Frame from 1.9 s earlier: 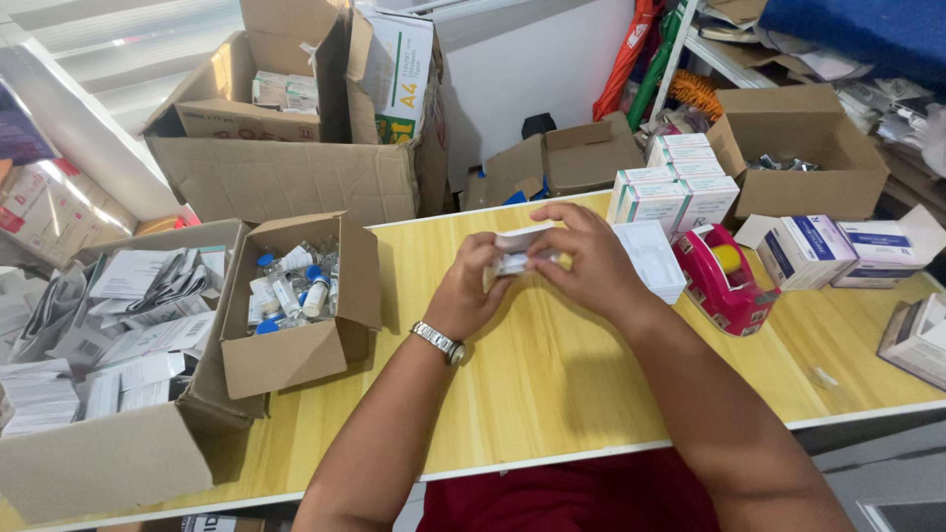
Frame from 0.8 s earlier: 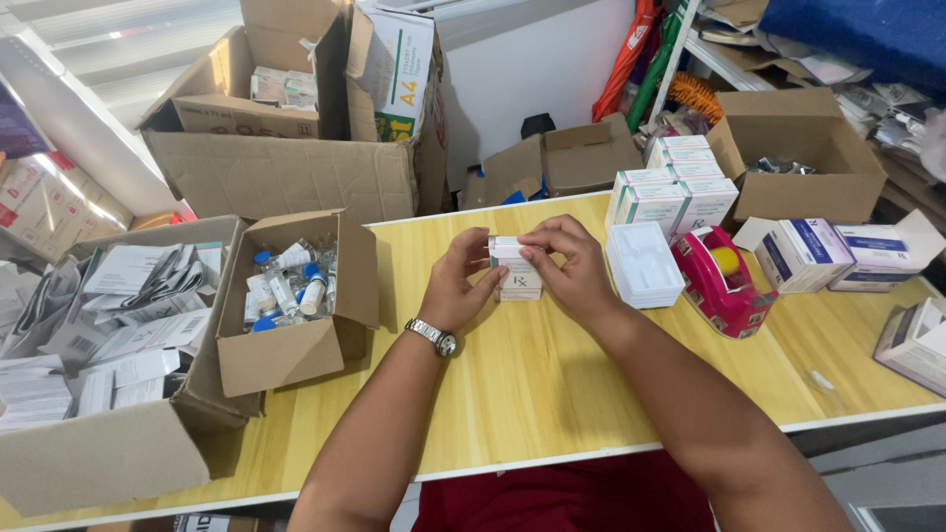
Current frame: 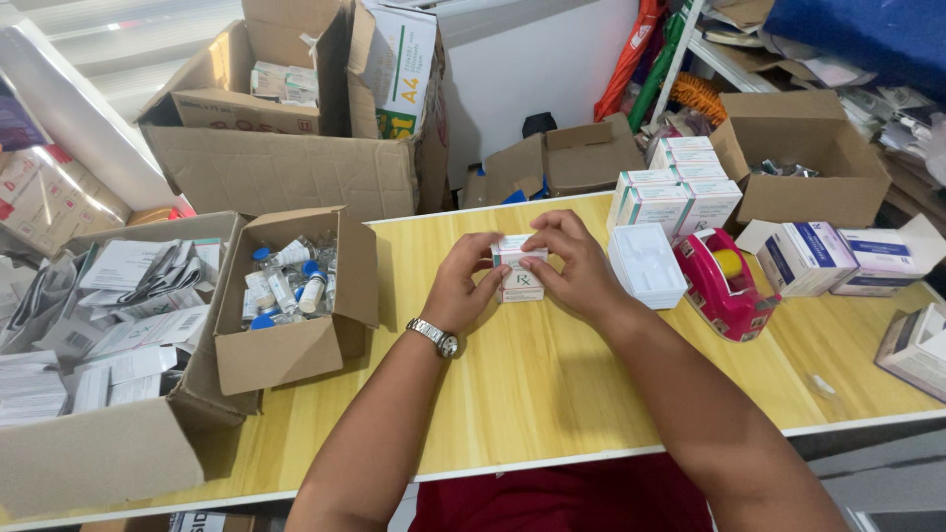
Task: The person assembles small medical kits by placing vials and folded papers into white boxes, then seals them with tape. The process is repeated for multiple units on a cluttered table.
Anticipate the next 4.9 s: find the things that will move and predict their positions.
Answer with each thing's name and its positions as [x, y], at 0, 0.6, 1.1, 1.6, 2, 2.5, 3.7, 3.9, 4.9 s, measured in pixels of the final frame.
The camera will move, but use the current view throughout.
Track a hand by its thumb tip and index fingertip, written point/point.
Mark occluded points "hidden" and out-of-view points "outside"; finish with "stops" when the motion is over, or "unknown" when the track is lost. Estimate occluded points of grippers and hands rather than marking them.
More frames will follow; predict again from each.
red tape dispenser: [727, 285] [727, 285] [727, 285] [728, 280] [723, 289] [718, 299] [712, 304] stops
left hand: [507, 270]/[503, 240] [510, 275]/[491, 223] [514, 278]/[495, 222] [516, 280]/[500, 226] [514, 280]/[498, 227] [514, 280]/[499, 230] stops
right hand: [524, 263]/[528, 249] [766, 203]/[758, 200] [781, 272]/[767, 291] [758, 283]/[758, 293] [769, 278]/[766, 294] [781, 277]/[777, 290] [786, 295]/[783, 304] [786, 296]/[782, 305] [794, 294]/[793, 284]

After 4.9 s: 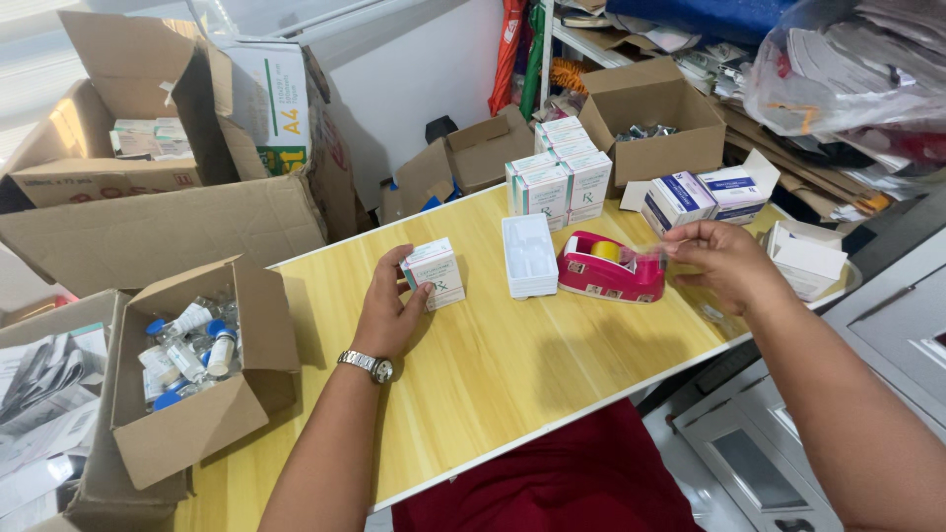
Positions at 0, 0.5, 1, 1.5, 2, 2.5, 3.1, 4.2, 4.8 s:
strip of clear tape: [647, 253] [661, 254] [665, 262] [665, 263] [666, 265] [663, 269] hidden [435, 274] [438, 267]
left hand: [429, 288]/[410, 250] [431, 287]/[415, 250] [431, 288]/[413, 251] [429, 285]/[415, 249] [429, 286]/[415, 250] [430, 285]/[415, 249] [435, 293]/[417, 256] [432, 280]/[428, 275] [424, 278]/[421, 274]
right hand: [674, 246]/[672, 238] [686, 249]/[697, 232] [675, 264]/[692, 257] [675, 267]/[691, 256] [673, 267]/[690, 258] [671, 274]/[687, 262] [671, 225]/[692, 202] [446, 280]/[440, 256] [457, 263]/[453, 238]

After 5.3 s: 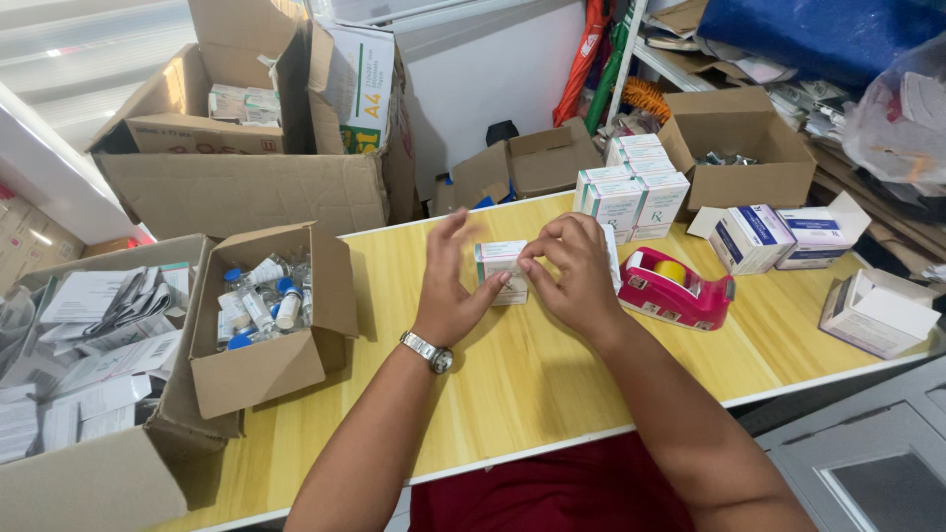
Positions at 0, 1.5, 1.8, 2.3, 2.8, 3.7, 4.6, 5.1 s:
strip of clear tape: [513, 266] [500, 267] [503, 266] [509, 258] [510, 274] [511, 305] [496, 225] hidden
left hand: [505, 274]/[480, 230] [505, 273]/[498, 250] [503, 266]/[485, 248] [504, 272]/[501, 258] [485, 269]/[479, 242] [505, 294]/[507, 284] [470, 256]/[467, 232] [484, 287]/[465, 233]
right hand: [522, 262]/[526, 255] [506, 263]/[510, 259] [508, 261]/[511, 256] [527, 247]/[519, 240] [506, 290]/[502, 280] [485, 388]/[495, 378] [512, 228]/[507, 225] [491, 167]/[490, 168]

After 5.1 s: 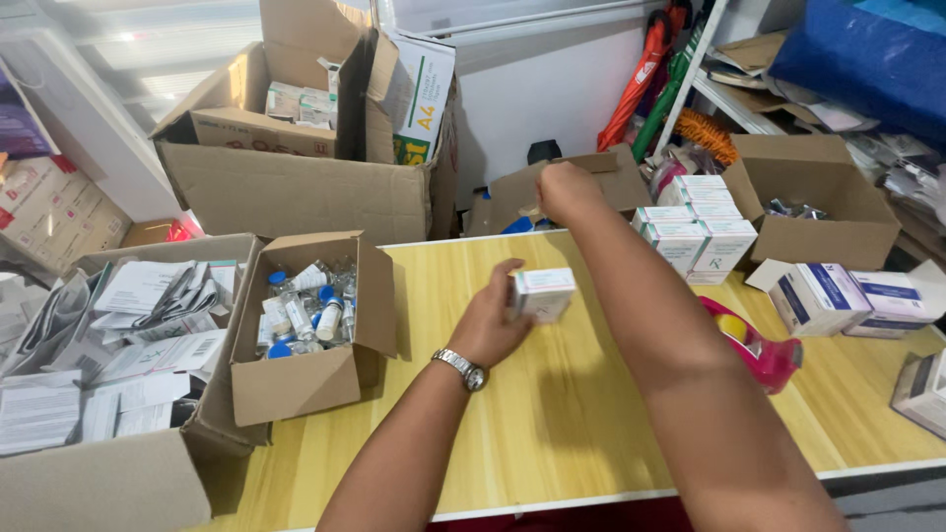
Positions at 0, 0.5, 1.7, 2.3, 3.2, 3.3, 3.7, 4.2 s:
small white Rx medicine box: [542, 294] [481, 257] [639, 181] [646, 216] [660, 207] stops
clear glass ampoule: hidden hidden hidden hidden hidden hidden [309, 250] [621, 248]
left hand: [531, 319]/[518, 262] [482, 276]/[461, 248] [538, 306]/[531, 268] [529, 303]/[529, 282] [518, 287]/[520, 280] [515, 291]/[515, 282] [512, 290]/[511, 282] [617, 342]/[627, 310]
right hand: [546, 194]/[544, 194] [536, 225]/[534, 226] [644, 177]/[619, 154] [624, 207]/[632, 195] [311, 297]/[302, 284] [303, 308]/[298, 288] [305, 263]/[310, 207] [610, 249]/[629, 234]

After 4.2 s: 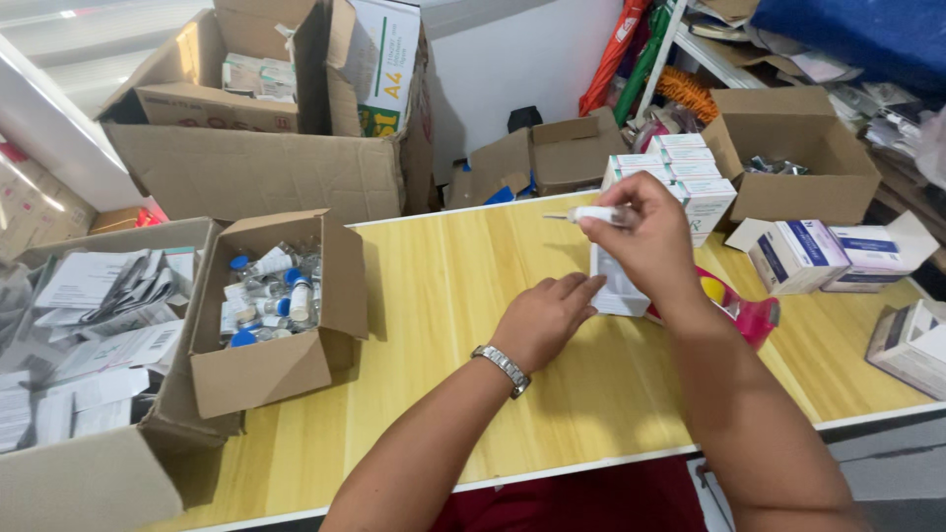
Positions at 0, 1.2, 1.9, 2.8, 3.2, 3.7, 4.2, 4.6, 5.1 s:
stack of white plastic trays: [616, 282] [577, 304] [593, 281] [600, 277] stops
white plastic tray: hidden hidden [592, 275] [483, 293] [483, 291] [481, 292] [491, 288] stops
clear glass ampoule: [594, 216] [515, 272] [556, 290] [470, 287] [472, 303] [473, 304] hidden hidden hidden
left hand: [594, 313]/[603, 280] [502, 247]/[513, 254] [595, 321]/[567, 277] [470, 252]/[464, 243] [478, 282]/[468, 253] [475, 290]/[467, 260] [482, 249]/[472, 236] [483, 283]/[480, 262] [477, 285]/[477, 266]
right hand: [583, 217]/[602, 201] [553, 287]/[552, 273] [600, 286]/[601, 285] [497, 347]/[496, 321] [508, 326]/[511, 323] [511, 324]/[512, 322] [366, 292]/[372, 286] [141, 292]/[103, 259] [122, 281]/[113, 273]

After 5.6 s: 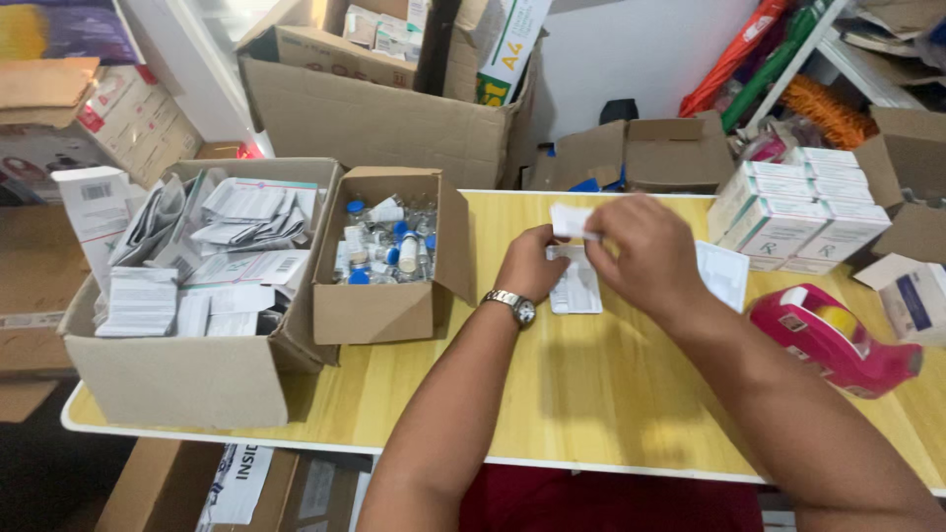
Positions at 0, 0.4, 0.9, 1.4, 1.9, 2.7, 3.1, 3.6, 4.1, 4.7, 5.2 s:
white plastic tray: [573, 281] [576, 292] [576, 292] [576, 292] [576, 292] [576, 292] [576, 292] [577, 296] [573, 295] [565, 260] [568, 248]
folded paper leaflet: [573, 222] [579, 231] [570, 210] [560, 218] [549, 226] [557, 233] [579, 245] [580, 289] [576, 288] [567, 252] [571, 238]
glass vial with blue cap: [408, 253] [408, 253] [408, 253] [409, 200] [607, 262] [592, 293] [586, 299] hidden hidden hidden hidden
left hand: [565, 260]/[564, 238] [569, 218]/[565, 219] [556, 217]/[568, 203] [566, 225]/[560, 212] [561, 249]/[552, 223] [563, 266]/[561, 231] [575, 253]/[580, 219] [559, 280]/[555, 243] [558, 282]/[554, 260] [556, 252]/[542, 221] [563, 222]/[565, 217]
right hand: [588, 239]/[596, 232] [581, 262]/[588, 251] [421, 252]/[395, 228] [412, 220]/[410, 210] [605, 268]/[597, 253] [595, 302]/[593, 275] [593, 235]/[614, 208] [578, 270]/[576, 256] [574, 288]/[583, 243] [574, 277]/[586, 230] [578, 243]/[571, 235]

